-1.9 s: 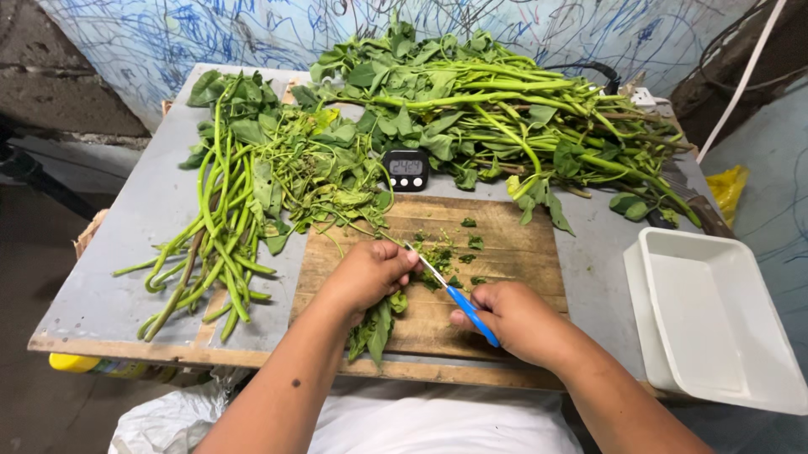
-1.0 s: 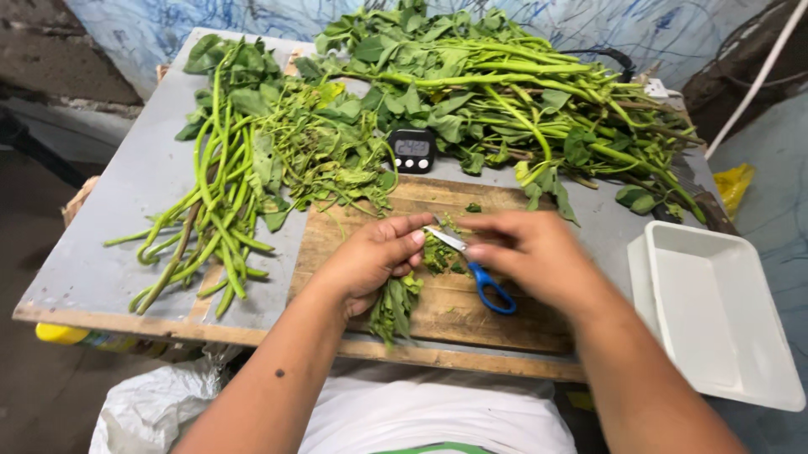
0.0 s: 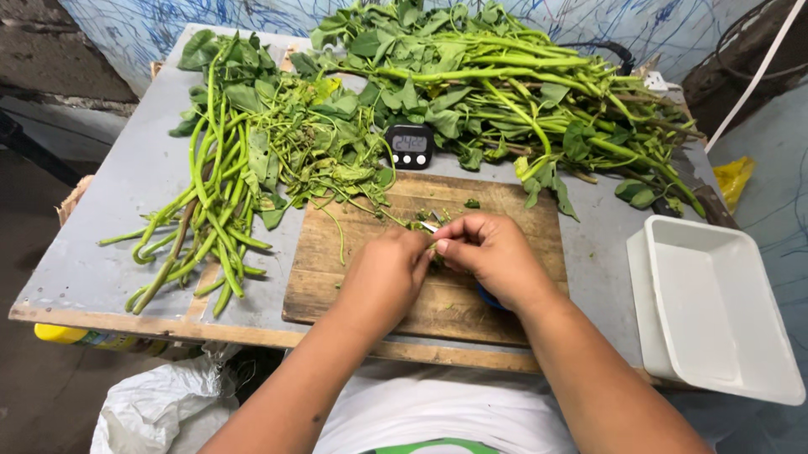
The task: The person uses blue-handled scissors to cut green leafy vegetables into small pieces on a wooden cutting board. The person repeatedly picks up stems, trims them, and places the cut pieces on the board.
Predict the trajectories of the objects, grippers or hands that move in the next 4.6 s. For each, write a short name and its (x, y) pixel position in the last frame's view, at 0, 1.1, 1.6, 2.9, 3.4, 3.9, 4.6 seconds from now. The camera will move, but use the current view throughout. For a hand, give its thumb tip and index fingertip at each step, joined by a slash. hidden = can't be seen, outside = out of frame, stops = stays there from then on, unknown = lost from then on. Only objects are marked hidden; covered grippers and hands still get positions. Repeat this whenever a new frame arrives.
blue-handled scissors: (480, 280) (466, 265) (459, 267) (470, 273) (457, 273) stops
small bunch of green leaves: (423, 256) (380, 281) (383, 286) stops
left hand: (427, 252)/(423, 247) (411, 235)/(418, 246) (419, 238)/(423, 250) stops
right hand: (438, 244)/(434, 239) (494, 286)/(476, 297) (478, 292)/(465, 304) (480, 293)/(483, 308) (465, 293)/(475, 313) stops

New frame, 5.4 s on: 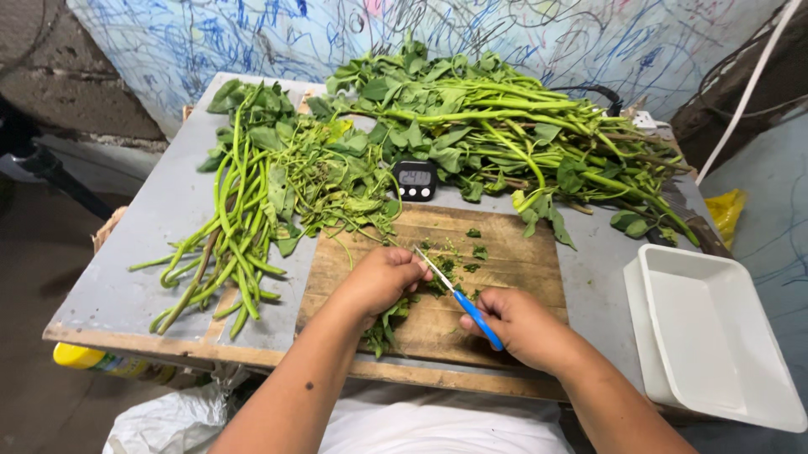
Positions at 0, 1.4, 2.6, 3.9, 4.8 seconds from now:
blue-handled scissors: (460, 298) (454, 298) (497, 312) hidden (484, 289)
small bunch of green leaves: (388, 315) (387, 316) (393, 314) (441, 278) (387, 314)
left hand: (423, 272)/(426, 280) (417, 272)/(422, 280) (427, 269)/(433, 231) (430, 289)/(441, 268) (406, 269)/(408, 270)
right hand: (460, 322)/(484, 333) (455, 327)/(481, 329) (441, 277)/(427, 244) (449, 263)/(450, 261) (514, 321)/(521, 298)

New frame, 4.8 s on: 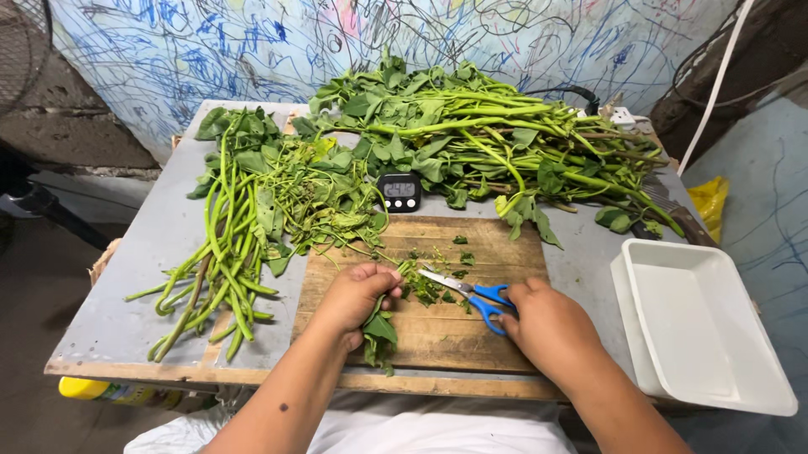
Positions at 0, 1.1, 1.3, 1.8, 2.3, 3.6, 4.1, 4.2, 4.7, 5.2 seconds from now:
blue-handled scissors: (471, 293) (460, 305) (452, 303) (450, 303) (465, 314) (450, 307) stops
small bunch of green leaves: (380, 323) (399, 320) (402, 324) (397, 330) stops
left hand: (396, 278)/(397, 278) (412, 270)/(410, 273) (416, 275)/(415, 276) (418, 280)/(414, 285) (414, 279)/(411, 280) (418, 284)/(416, 288) (415, 281)/(412, 283) (412, 277)/(409, 280) (417, 285)/(414, 289) (419, 284)/(415, 288)
right hand: (504, 321)/(509, 298) (476, 327)/(470, 339) (467, 326)/(462, 339) (464, 328)/(478, 343) (475, 334)/(479, 348) (462, 325)/(467, 347) (464, 330)/(474, 344) (464, 332)/(474, 346) (453, 333)/(470, 343) (461, 336)/(486, 342)

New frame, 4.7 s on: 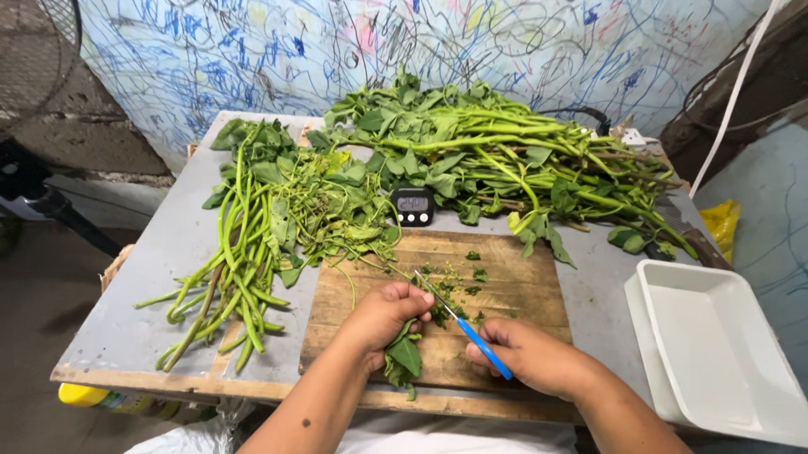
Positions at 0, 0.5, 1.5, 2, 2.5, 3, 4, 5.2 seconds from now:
left hand: (429, 301)/(426, 305) (431, 300)/(426, 304) (431, 301)/(418, 301) (428, 297)/(422, 299) (421, 295)/(421, 293) (426, 293)/(415, 287) stops

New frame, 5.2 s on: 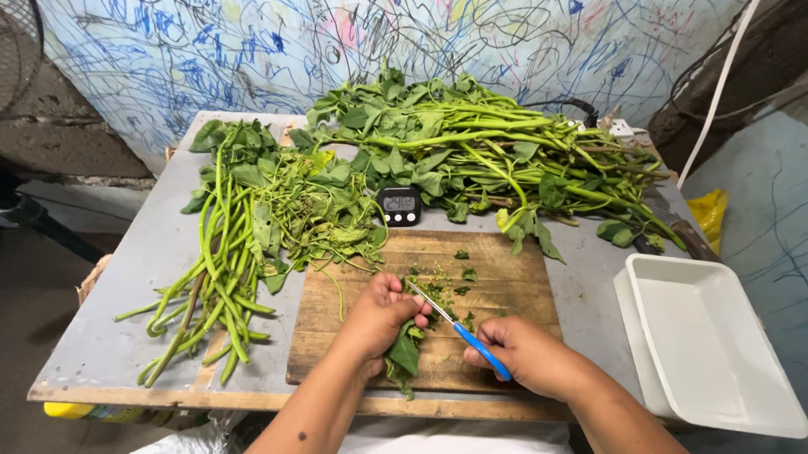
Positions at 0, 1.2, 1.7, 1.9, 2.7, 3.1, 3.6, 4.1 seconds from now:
blue-handled scissors: (458, 328) (485, 313) (483, 316) (505, 334) (505, 334) (505, 334) (505, 334) (480, 330)
small bunch of green leaves: (404, 349) (408, 334) (403, 331) (405, 333) (410, 329) (439, 293) (411, 322) (392, 341)
left hand: (418, 300)/(403, 288) (421, 289)/(409, 274) (421, 289)/(408, 270) (426, 287)/(411, 271) (437, 310)/(428, 291) (422, 324)/(433, 305) (420, 304)/(421, 295) (411, 304)/(408, 309)
right hand: (465, 357)/(485, 366) (502, 337)/(527, 310) (506, 342)/(514, 328) (479, 311)/(479, 300) (438, 303)/(445, 295) (452, 298)/(457, 311) (479, 287)/(477, 292) (513, 327)/(527, 303)

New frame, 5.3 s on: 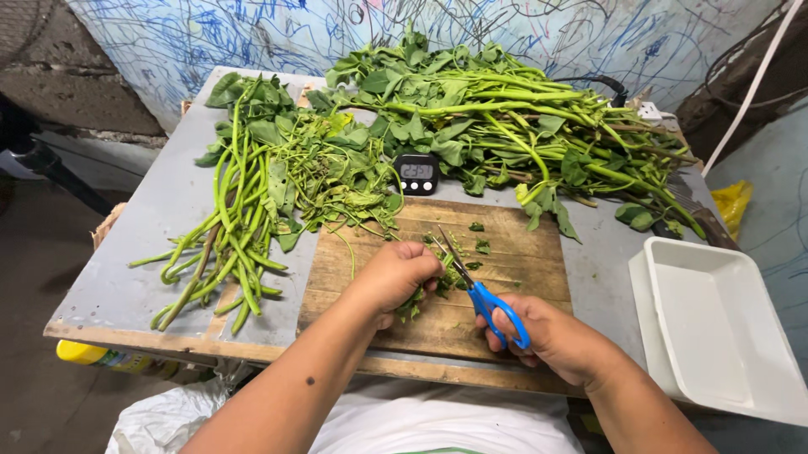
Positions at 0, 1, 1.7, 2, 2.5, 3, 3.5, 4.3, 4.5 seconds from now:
blue-handled scissors: (477, 291) (493, 300) (488, 296) (489, 299) (494, 292) (497, 292) (503, 286) (498, 290) (494, 290)
right hand: (493, 312)/(481, 326) (497, 325)/(494, 339) (483, 323)/(497, 340) (481, 327)/(495, 337) (483, 321)/(490, 338) (484, 320)/(494, 338) (487, 318)/(496, 332) (481, 321)/(493, 337) (479, 327)/(491, 342)

